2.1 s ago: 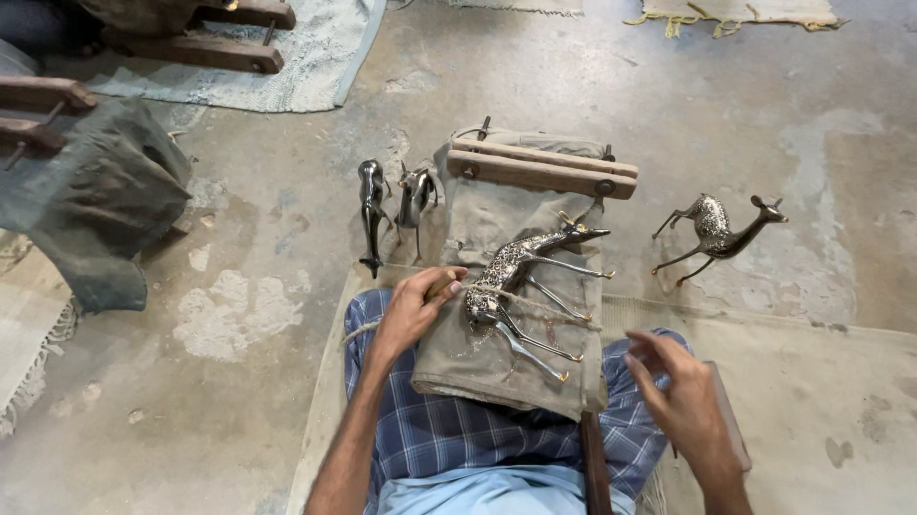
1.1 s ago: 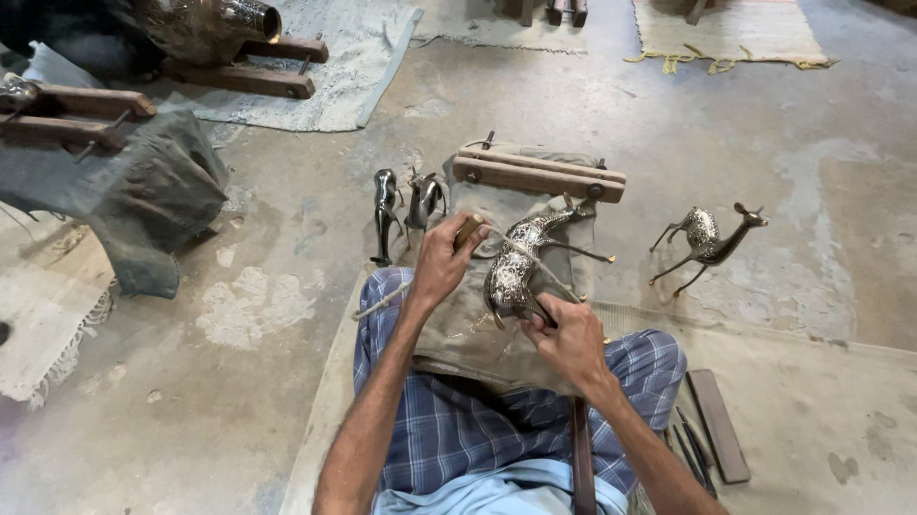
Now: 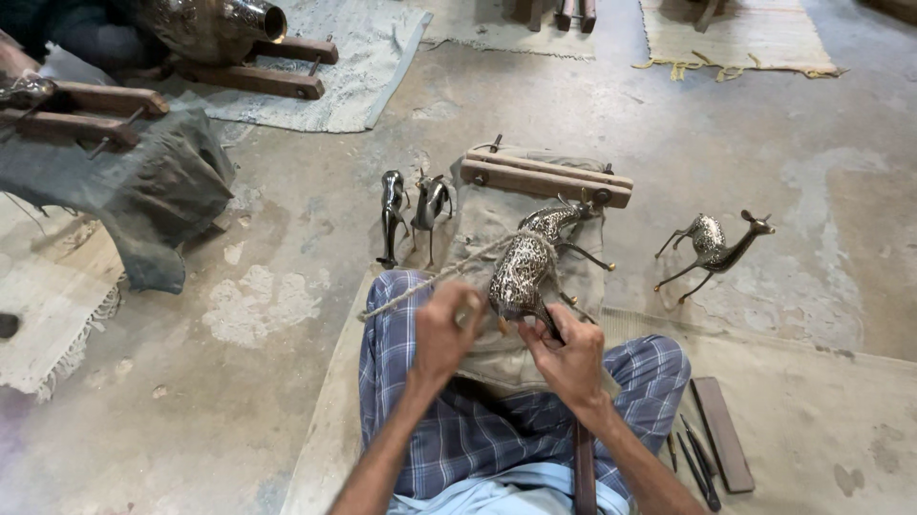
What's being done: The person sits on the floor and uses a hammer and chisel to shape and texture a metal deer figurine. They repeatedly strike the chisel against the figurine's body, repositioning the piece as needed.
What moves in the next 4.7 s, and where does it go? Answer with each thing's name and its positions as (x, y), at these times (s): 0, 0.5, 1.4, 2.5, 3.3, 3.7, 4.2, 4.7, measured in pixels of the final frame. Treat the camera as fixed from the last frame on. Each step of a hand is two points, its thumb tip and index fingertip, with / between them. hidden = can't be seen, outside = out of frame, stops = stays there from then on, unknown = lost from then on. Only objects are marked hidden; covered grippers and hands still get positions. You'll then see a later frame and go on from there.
engraved metal deer figurine: (529, 255) (517, 265) (505, 243) (503, 214) stops
small chisel: (487, 307) (501, 345) (449, 338) (489, 227) (553, 256) (553, 262) (546, 259) (546, 258)
wooden mallet stick: (585, 469) (585, 469) (585, 469) (585, 469) (716, 321) (699, 288) (671, 294) (677, 277)
left hand: (486, 296)/(476, 295) (523, 361)/(524, 351) (469, 353)/(476, 334) (493, 258)/(489, 195) (528, 279)/(559, 245) (527, 278)/(561, 252) (523, 277)/(549, 247) (521, 278)/(548, 247)
right hand: (520, 320)/(535, 319) (514, 333)/(528, 336) (485, 292)/(494, 300) (623, 391)/(631, 371) (668, 366)/(695, 331) (694, 321)/(732, 273) (704, 318)/(707, 273) (719, 302)/(725, 261)

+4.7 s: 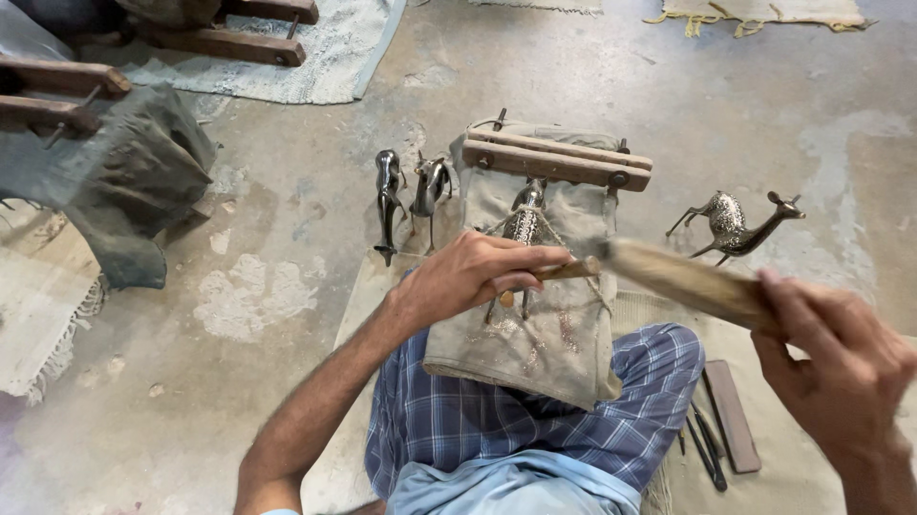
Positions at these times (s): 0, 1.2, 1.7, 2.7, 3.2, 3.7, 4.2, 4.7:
small chisel: (566, 270) (540, 257) (532, 256) (509, 258) (500, 259) (545, 255) (550, 259) (543, 256)
wooden mallet stick: (712, 292) (677, 262) (682, 239) (637, 217) (622, 206) (683, 248) (692, 240) (685, 235)
left hand: (537, 292)/(569, 259) (522, 283)/(539, 240) (514, 279)/(528, 240) (503, 283)/(507, 241) (499, 282)/(499, 242) (524, 283)/(541, 241) (526, 284)/(546, 244) (522, 281)/(539, 240)
right hand: (756, 318)/(769, 276) (749, 291)/(720, 236) (756, 277)/(736, 208) (737, 259)/(686, 187) (737, 251)/(695, 163) (719, 288)/(695, 228) (763, 280)/(729, 221) (772, 276)/(739, 211)

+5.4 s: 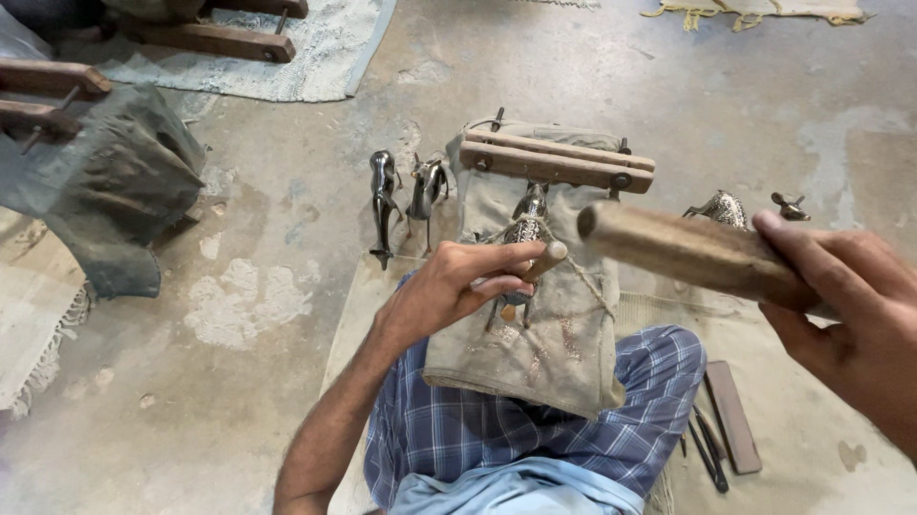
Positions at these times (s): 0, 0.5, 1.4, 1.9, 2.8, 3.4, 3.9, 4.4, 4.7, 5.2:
engraved metal deer figurine: (527, 232) (527, 232) (527, 232) (527, 232) (527, 232) (527, 232) (527, 232) (527, 232) (527, 232) (537, 250)
small chisel: (545, 262) (493, 251) (498, 260) (496, 261) (488, 264) (486, 263) (404, 263) (391, 304) (473, 311) (491, 306)
wooden mallet stick: (716, 257) (709, 254) (606, 211) (592, 198) (567, 215) (563, 217) (693, 251) (617, 433) (609, 449) (609, 449)
left hand: (520, 287)/(543, 247) (501, 272)/(505, 231) (504, 285)/(503, 242) (498, 284)/(499, 244) (497, 284)/(497, 247) (493, 283)/(490, 244) (437, 275)/(413, 249) (419, 304)/(415, 300) (493, 319)/(492, 284) (481, 314)/(490, 279)
right hand: (763, 291)/(761, 208) (767, 285)/(752, 207) (721, 247)/(662, 164) (731, 244)/(686, 160) (729, 231)/(671, 158) (691, 253)/(638, 179) (749, 292)/(741, 218) (614, 460)/(633, 432) (656, 308)/(649, 287) (519, 185)/(529, 175)

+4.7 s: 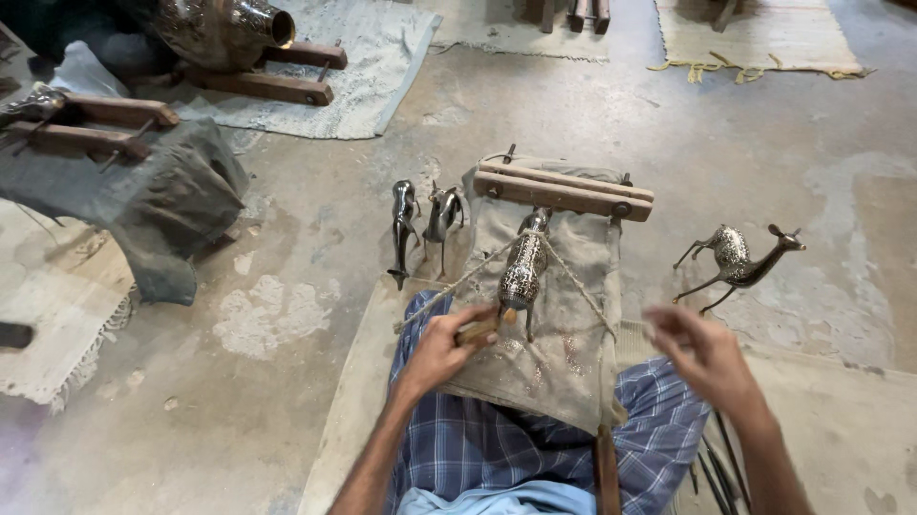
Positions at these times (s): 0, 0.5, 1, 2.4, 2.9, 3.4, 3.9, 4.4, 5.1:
engraved metal deer figurine: (524, 260) (529, 265) (610, 280) (557, 284) stops
small chisel: (477, 330) (495, 328) (544, 349) (559, 283) (608, 310) (618, 334) stops
wooden mallet stick: (606, 475) (606, 475) (606, 475) (600, 494) (647, 462) (680, 442) (709, 409) (696, 392) (730, 406)
left hand: (495, 339)/(496, 306) (484, 334)/(494, 302) (529, 346)/(545, 323) (564, 311)/(561, 272) (592, 340)/(614, 296) (592, 348)/(622, 321) stops
right hand: (655, 338)/(649, 318) (524, 216)/(534, 208) (606, 234)/(587, 218) outside/(617, 477) (632, 489)/(646, 465) (632, 454)/(640, 453) (656, 423)/(673, 428) (670, 425)/(693, 405) (681, 427)/(697, 408)

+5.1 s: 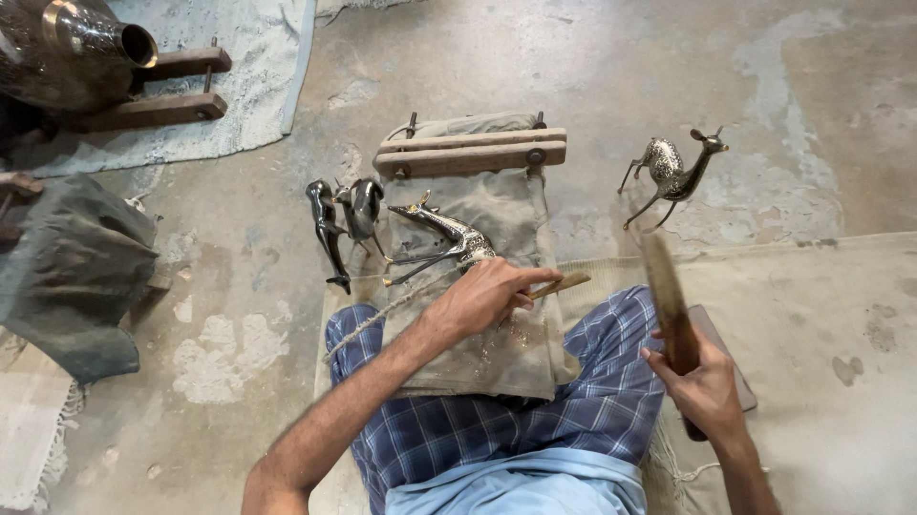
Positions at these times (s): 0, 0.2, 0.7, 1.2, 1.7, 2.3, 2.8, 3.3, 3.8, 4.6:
small chisel: (559, 285) (560, 285) (557, 285) (552, 284) (550, 287) (548, 292) (546, 292) (540, 291) (538, 294) (534, 298)
wooden mallet stick: (676, 326) (656, 322) (664, 320) (665, 312) (666, 314) (694, 303) (703, 300) (699, 292) (685, 290) (689, 278)
left hand: (530, 303)/(557, 271) (527, 301)/(560, 270) (530, 305)/(557, 271) (527, 309)/(553, 271) (529, 313)/(553, 273) (526, 316)/(552, 278) (526, 316)/(550, 277) (522, 317)/(545, 278) (519, 318)/(542, 279) (516, 320)/(538, 281)
right hand: (644, 353)/(656, 329) (648, 355)/(663, 333) (649, 354)/(665, 334) (659, 347)/(673, 323) (672, 350)/(688, 322) (672, 337)/(685, 312) (680, 335)/(693, 304) (684, 329)/(697, 293) (694, 323)/(704, 283) (697, 326)/(686, 264)

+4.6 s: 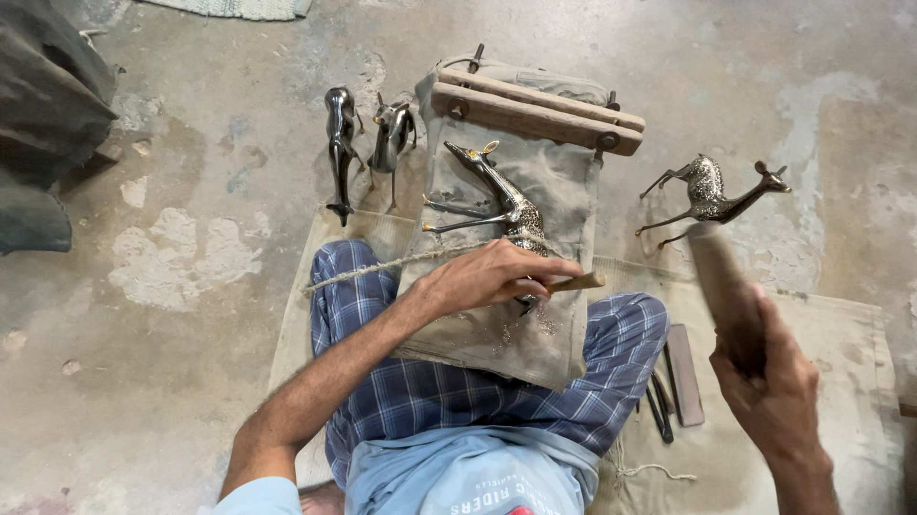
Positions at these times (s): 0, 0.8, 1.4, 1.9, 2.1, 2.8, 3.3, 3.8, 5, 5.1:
small chisel: (573, 283) (569, 282) (569, 278) (566, 276) (565, 270) (563, 264) (562, 263) (559, 263) stops
wooden mallet stick: (732, 305) (708, 328) (708, 321) (698, 319) (698, 318) (697, 298) (699, 292) (701, 287) (687, 282) (672, 298)
left hand: (545, 300)/(583, 267) (542, 300)/(577, 267) (542, 297)/(579, 261) (537, 294)/(576, 262) (538, 293)/(570, 256) (538, 290)/(568, 248) (537, 291)/(567, 247) (533, 290)/(564, 248) (528, 287)/(556, 247) (527, 287)/(555, 247)
right hand: (717, 350)/(742, 292) (718, 350)/(722, 301) (722, 354)/(727, 299) (708, 346)/(712, 297) (701, 351)/(712, 292) (710, 341)/(723, 285) (697, 341)/(716, 279) (690, 338)/(708, 277) (678, 333)/(695, 272) (677, 337)/(684, 276)

